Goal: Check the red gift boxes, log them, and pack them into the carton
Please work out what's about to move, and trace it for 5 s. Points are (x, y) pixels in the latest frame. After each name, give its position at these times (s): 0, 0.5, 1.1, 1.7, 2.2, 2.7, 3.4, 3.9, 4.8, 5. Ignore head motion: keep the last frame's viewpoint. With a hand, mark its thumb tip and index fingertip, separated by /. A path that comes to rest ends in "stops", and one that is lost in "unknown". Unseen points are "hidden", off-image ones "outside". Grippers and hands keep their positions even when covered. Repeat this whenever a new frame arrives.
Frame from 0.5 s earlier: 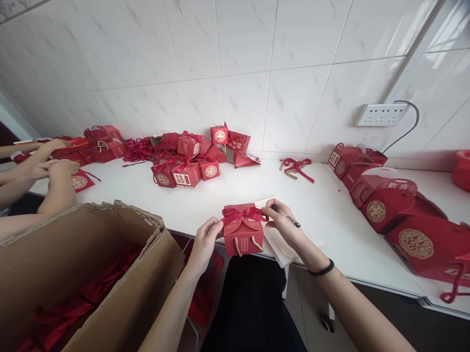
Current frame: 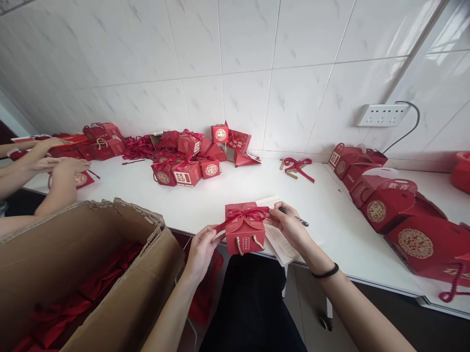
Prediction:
clear pen with black grip: (295, 217) (279, 229) (289, 211) (291, 216) (290, 216) (285, 205) (292, 236) (292, 218) (233, 230) (236, 230)
left hand: (218, 231)/(212, 243) (233, 209)/(230, 216) (233, 205)/(231, 204) (232, 208)/(232, 213) (232, 207)/(230, 204) (249, 216)/(249, 211) (246, 211)/(242, 215) (236, 210)/(241, 209) (244, 210)/(245, 212) (246, 214)/(243, 215)
right hand: (268, 208)/(277, 213) (258, 211)/(268, 214) (259, 202)/(263, 198) (264, 207)/(266, 210) (259, 204)/(261, 206) (256, 192)/(254, 193) (262, 217)/(270, 221) (270, 200)/(273, 199) (224, 233)/(220, 236) (230, 231)/(223, 237)

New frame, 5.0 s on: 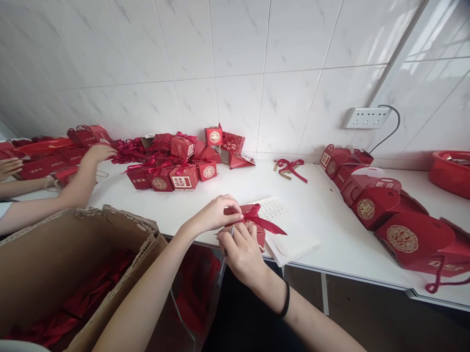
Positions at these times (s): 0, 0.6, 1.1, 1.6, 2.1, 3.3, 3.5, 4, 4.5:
clear pen with black grip: (233, 234) (251, 289) (280, 214) (280, 215) (277, 215) (276, 217) (265, 228) (251, 225) (252, 227)
left hand: (243, 216)/(240, 217) (242, 217)/(242, 216) (236, 213)/(240, 210) (232, 211)/(231, 217) (230, 211)/(234, 211) (232, 211)/(233, 212) (233, 211)/(231, 217) (236, 210)/(237, 207) (233, 208)/(236, 219)
right hand: (227, 235)/(221, 241) (229, 251)/(231, 250) (254, 199)/(260, 205) (254, 204)/(258, 204) (254, 206)/(257, 204) (255, 207)/(259, 205) (253, 204)/(255, 200) (244, 205)/(246, 206) (242, 211)/(246, 210)

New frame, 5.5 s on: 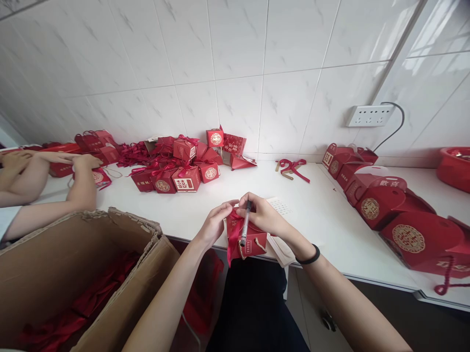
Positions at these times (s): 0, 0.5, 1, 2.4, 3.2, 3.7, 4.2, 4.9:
red gift box with ribbon bow and gold cord handle: (247, 234) (247, 234) (247, 233) (248, 233) (250, 233) (251, 234) (250, 235) (249, 224)
clear pen with black grip: (245, 222) (248, 221) (268, 208) (274, 212) (284, 222) (293, 250) (307, 262) (237, 264)
left hand: (234, 207)/(232, 216) (230, 217)/(228, 219) (230, 220)/(226, 212) (229, 211)/(223, 225) (234, 206)/(236, 207) (249, 216)/(248, 220) (249, 215)/(247, 219) (237, 209)/(242, 209)
right hand: (237, 211)/(241, 208) (239, 208)/(242, 207) (256, 192)/(258, 197) (252, 208)/(264, 205) (265, 209)/(273, 216) (269, 226)/(279, 230) (275, 231)/(289, 237) (243, 238)/(236, 249)

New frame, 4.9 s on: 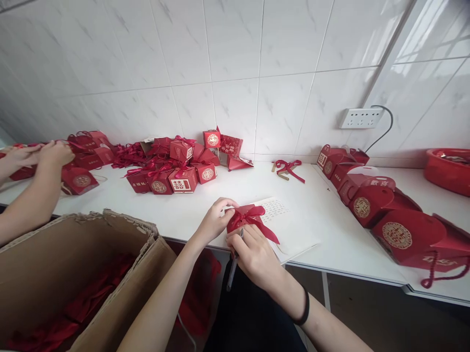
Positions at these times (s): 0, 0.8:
clear pen with black grip: (234, 264) (282, 264)
right hand: (240, 238)/(233, 249) (260, 218)/(262, 218)

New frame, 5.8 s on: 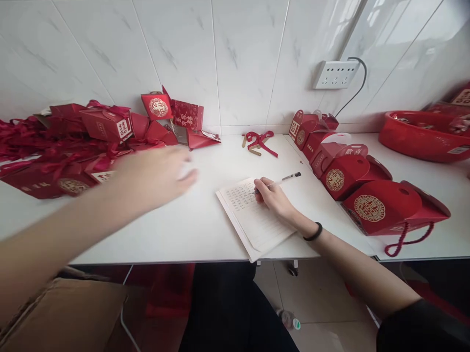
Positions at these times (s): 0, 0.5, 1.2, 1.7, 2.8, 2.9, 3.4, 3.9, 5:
red gift box with ribbon bow and double-happiness label: (103, 169) (103, 169) (103, 169) (103, 169) (103, 169) (103, 169) (103, 169) (120, 175) (171, 244)
clear pen with black grip: (280, 181) (277, 186) (277, 187) (278, 188) (289, 183) (289, 184) (287, 182) (288, 181) (180, 267)
right hand: (256, 181)/(260, 193) (249, 194)/(261, 201) (251, 198)/(261, 203) (253, 198)/(264, 202) (268, 170)/(269, 178) (267, 170)/(268, 179) (266, 170)/(267, 181) (267, 173)/(267, 180) (156, 255)/(164, 240)

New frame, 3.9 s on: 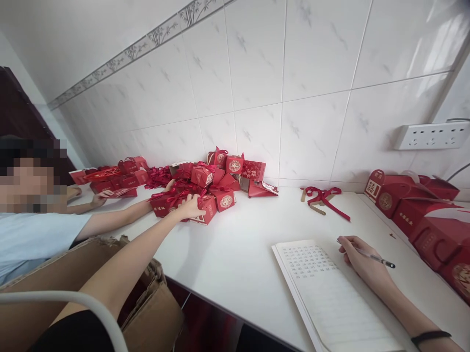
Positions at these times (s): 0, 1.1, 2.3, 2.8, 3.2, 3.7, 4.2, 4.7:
red gift box with ribbon bow and double-happiness label: (203, 208) (242, 280) (252, 287) (253, 302) stops
clear pen with black grip: (373, 257) (245, 312) outside (305, 296) (308, 348) outside outside outside
left hand: (205, 214)/(200, 200) (233, 318)/(254, 272) (249, 277)/(250, 279) (251, 280)/(247, 282) (251, 279)/(249, 283) (252, 282)/(250, 285) (251, 281)/(248, 284) (250, 287)/(249, 286)
right hand: (338, 237)/(339, 246) (228, 289)/(235, 277) outside (273, 277)/(281, 271) (276, 306)/(287, 305) (278, 312)/(296, 318) (280, 317)/(305, 328) (282, 312)/(300, 318)

